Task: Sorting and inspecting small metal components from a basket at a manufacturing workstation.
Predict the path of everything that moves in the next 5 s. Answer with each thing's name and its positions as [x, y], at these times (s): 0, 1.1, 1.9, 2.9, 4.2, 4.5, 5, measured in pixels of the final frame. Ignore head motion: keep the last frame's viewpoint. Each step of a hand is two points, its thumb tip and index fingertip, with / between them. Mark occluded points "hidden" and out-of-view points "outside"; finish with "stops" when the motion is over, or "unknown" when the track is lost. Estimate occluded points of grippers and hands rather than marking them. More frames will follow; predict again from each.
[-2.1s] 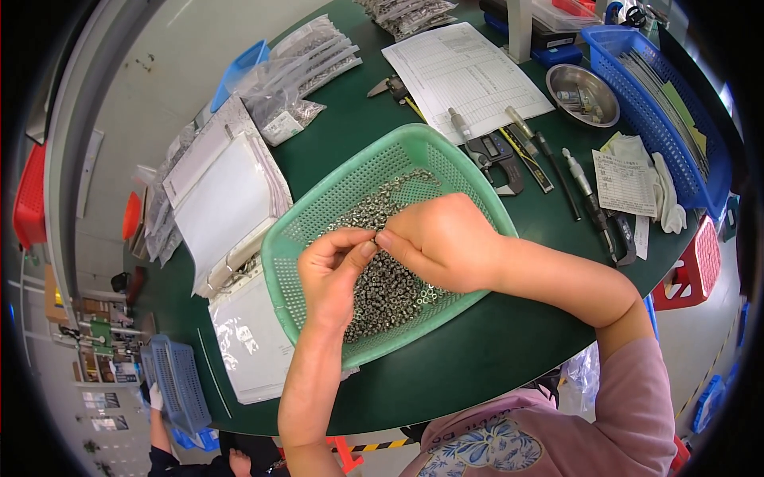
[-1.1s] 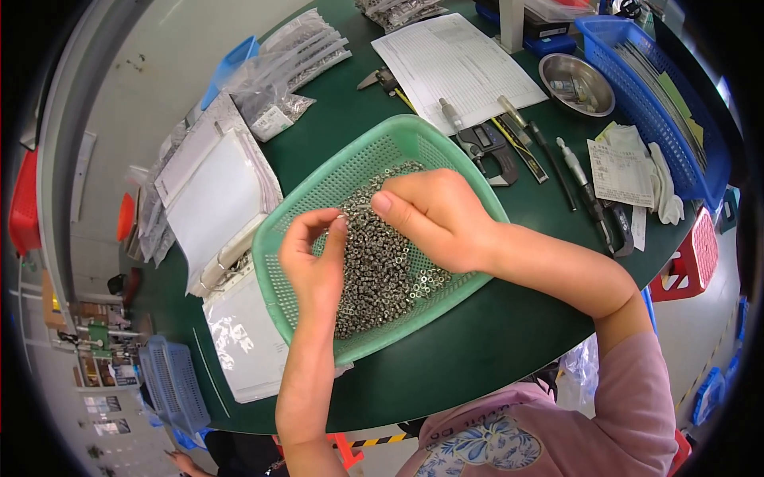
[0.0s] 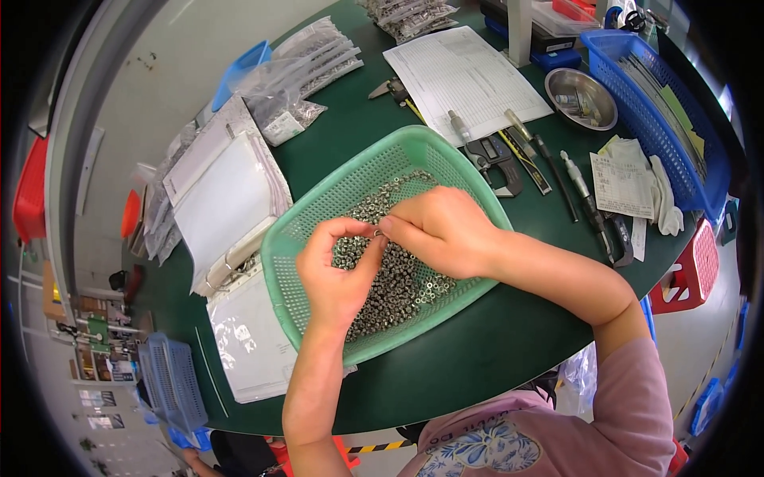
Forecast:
left hand: [380, 238]/[364, 227] [369, 245]/[363, 235] [372, 244]/[367, 232] [436, 268]/[434, 251] [367, 236]/[367, 224] stops

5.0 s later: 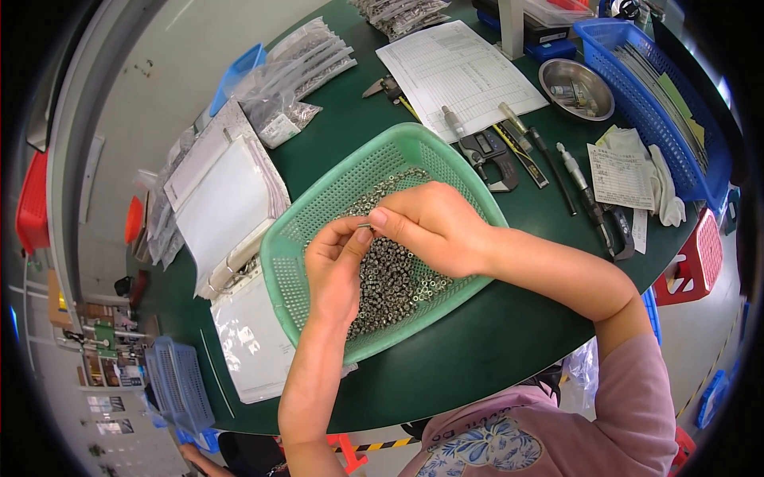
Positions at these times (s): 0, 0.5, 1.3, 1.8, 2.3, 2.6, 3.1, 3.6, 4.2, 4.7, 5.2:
thin steel pin gauge: [364, 225] [357, 229] hidden hidden [366, 228] [366, 227] [366, 232] [361, 230] [355, 240] [367, 213] [370, 217]
left hand: [364, 231]/[366, 221] [364, 229]/[362, 220] [405, 265]/[403, 257] [407, 257]/[404, 246] [352, 235]/[350, 218] [357, 235]/[355, 221] [362, 238]/[358, 224] [360, 235]/[360, 222] [362, 238]/[359, 224] [362, 240]/[356, 228] [440, 267]/[440, 244]
right hand: [373, 219]/[396, 234] [372, 227]/[391, 237] [380, 212]/[400, 227] [379, 209]/[408, 225] [377, 220]/[404, 234] [377, 223]/[403, 234] [379, 230]/[403, 238] [378, 225]/[402, 236] [370, 236]/[383, 243] [383, 205]/[405, 225] [382, 220]/[397, 229]

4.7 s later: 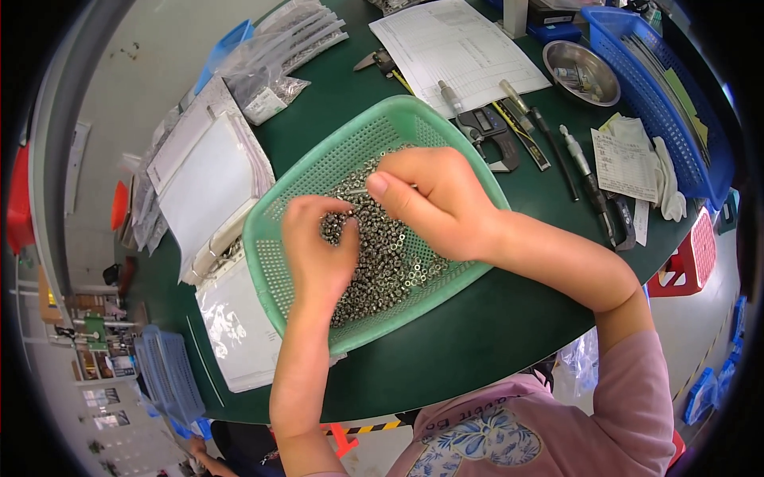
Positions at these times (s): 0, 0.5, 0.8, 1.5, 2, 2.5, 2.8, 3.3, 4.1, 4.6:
thin steel pin gauge: [357, 191] [360, 196] [362, 199] [351, 209] [353, 209] [355, 209] [350, 220] [354, 214] [361, 203] [358, 207]
small metal nut: hidden hidden [350, 203] [348, 209] [357, 220] [355, 210] [358, 219] hidden hidden hidden
left hand: [351, 221]/[345, 208] [434, 250]/[435, 226] [341, 206]/[339, 208] [339, 219]/[341, 201] [357, 230]/[351, 217] [350, 219]/[347, 204] [362, 224]/[359, 211] [402, 245]/[396, 239] [357, 215]/[355, 203] [353, 219]/[346, 203]
right hand: [375, 182]/[399, 204] [374, 199]/[390, 209] [376, 190]/[401, 206] [369, 204]/[388, 214] [375, 221]/[393, 225] [371, 201]/[394, 213] [368, 211]/[392, 222] [372, 196]/[401, 210] [373, 193]/[394, 208] [373, 200]/[398, 213]

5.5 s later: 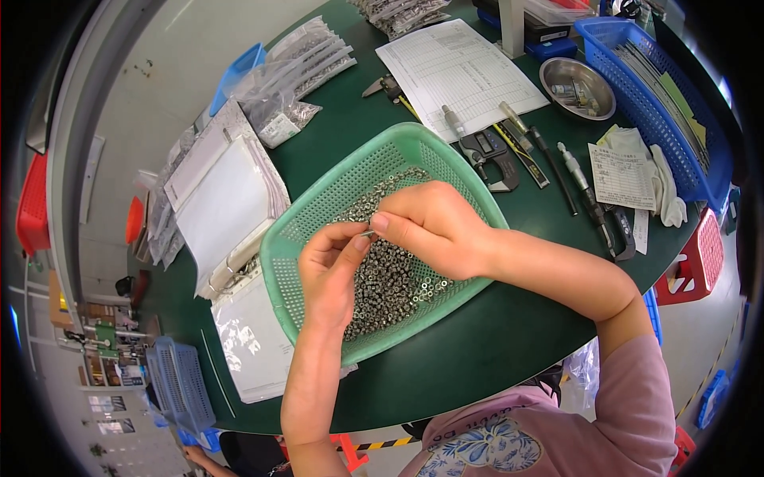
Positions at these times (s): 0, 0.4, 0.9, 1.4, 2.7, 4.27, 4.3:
thin steel pin gauge: [368, 233] [368, 215] hidden hidden [370, 229] hidden hidden
small metal nut: [369, 233] [344, 232] hidden hidden hidden hidden hidden
left hand: [364, 240]/[361, 226] [346, 238]/[343, 226] [428, 281]/[423, 276] [424, 271]/[420, 270] [378, 241]/[365, 223] [364, 241]/[361, 232] [363, 243]/[358, 232]
right hand: [378, 223]/[401, 238] [381, 208]/[411, 224] [382, 223]/[402, 235] [384, 220]/[408, 233] [384, 221]/[410, 232] [370, 238]/[383, 243] [366, 242]/[377, 246]

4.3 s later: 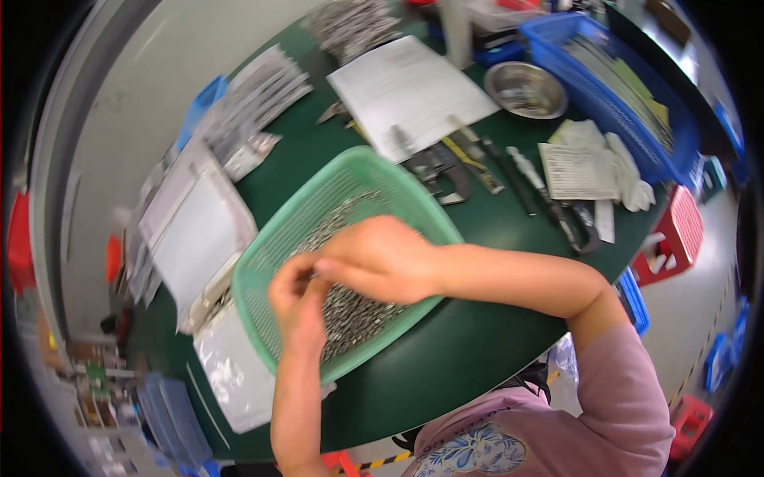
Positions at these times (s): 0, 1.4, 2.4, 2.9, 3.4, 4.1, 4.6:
clear plastic gauge tube: [464, 129] [464, 129] [460, 114] [333, 248] [324, 275] [254, 303] [265, 313]
thin steel pin gauge: hidden [505, 222] [388, 231] [309, 238] [287, 238] [293, 281] [297, 296]
left hand: [325, 269]/[320, 259] [268, 307]/[256, 305] [285, 324]/[269, 316] [300, 289]/[278, 275] [323, 291]/[306, 288] [262, 303]/[285, 297] [271, 307]/[288, 311]
right hand: [325, 269]/[338, 271] [519, 230]/[520, 224] [468, 120]/[471, 122] [330, 231]/[326, 235] [299, 231]/[306, 248] [292, 250]/[336, 281] [290, 267]/[341, 297]

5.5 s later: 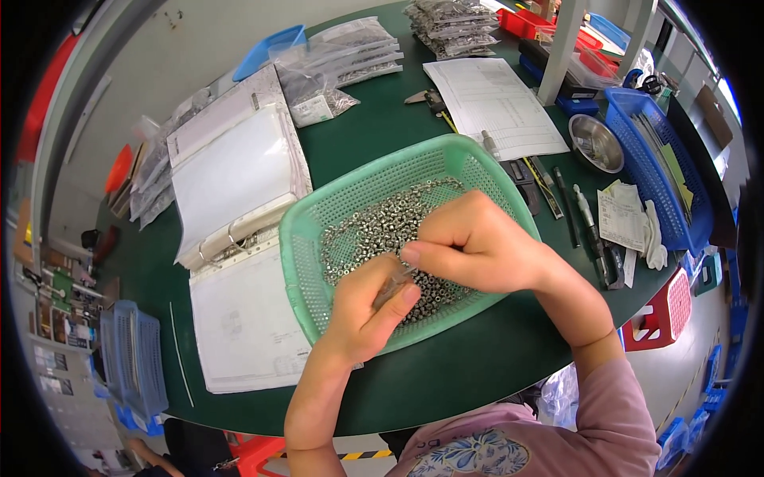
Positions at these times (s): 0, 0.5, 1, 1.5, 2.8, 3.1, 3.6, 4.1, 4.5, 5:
clear plastic gauge tube: [393, 285] [411, 288] hidden hidden hidden hidden hidden hidden hidden hidden
second thin steel pin gauge: hidden [388, 226] hidden hidden [441, 230] [459, 239] [437, 252] [415, 263] hidden hidden
clear plastic gauge tube: hidden hidden hidden hidden [459, 258] [442, 262] [416, 268] [420, 267] [525, 194] [596, 137]
left hand: [414, 287]/[403, 291] [432, 296]/[417, 293] [421, 304]/[417, 278] [410, 285]/[404, 267] [454, 275]/[443, 282] [428, 266]/[424, 274] [422, 274]/[418, 284] [424, 270]/[416, 283] [422, 289]/[408, 294] [387, 275]/[374, 262]
right hand: [412, 252]/[455, 258] [414, 215]/[421, 242] [383, 235]/[400, 242] [584, 124]/[593, 133] [450, 224]/[479, 226] [468, 191]/[483, 217] [407, 260]/[421, 260] [425, 259]/[435, 244] [417, 278]/[435, 261] [597, 142]/[603, 142]

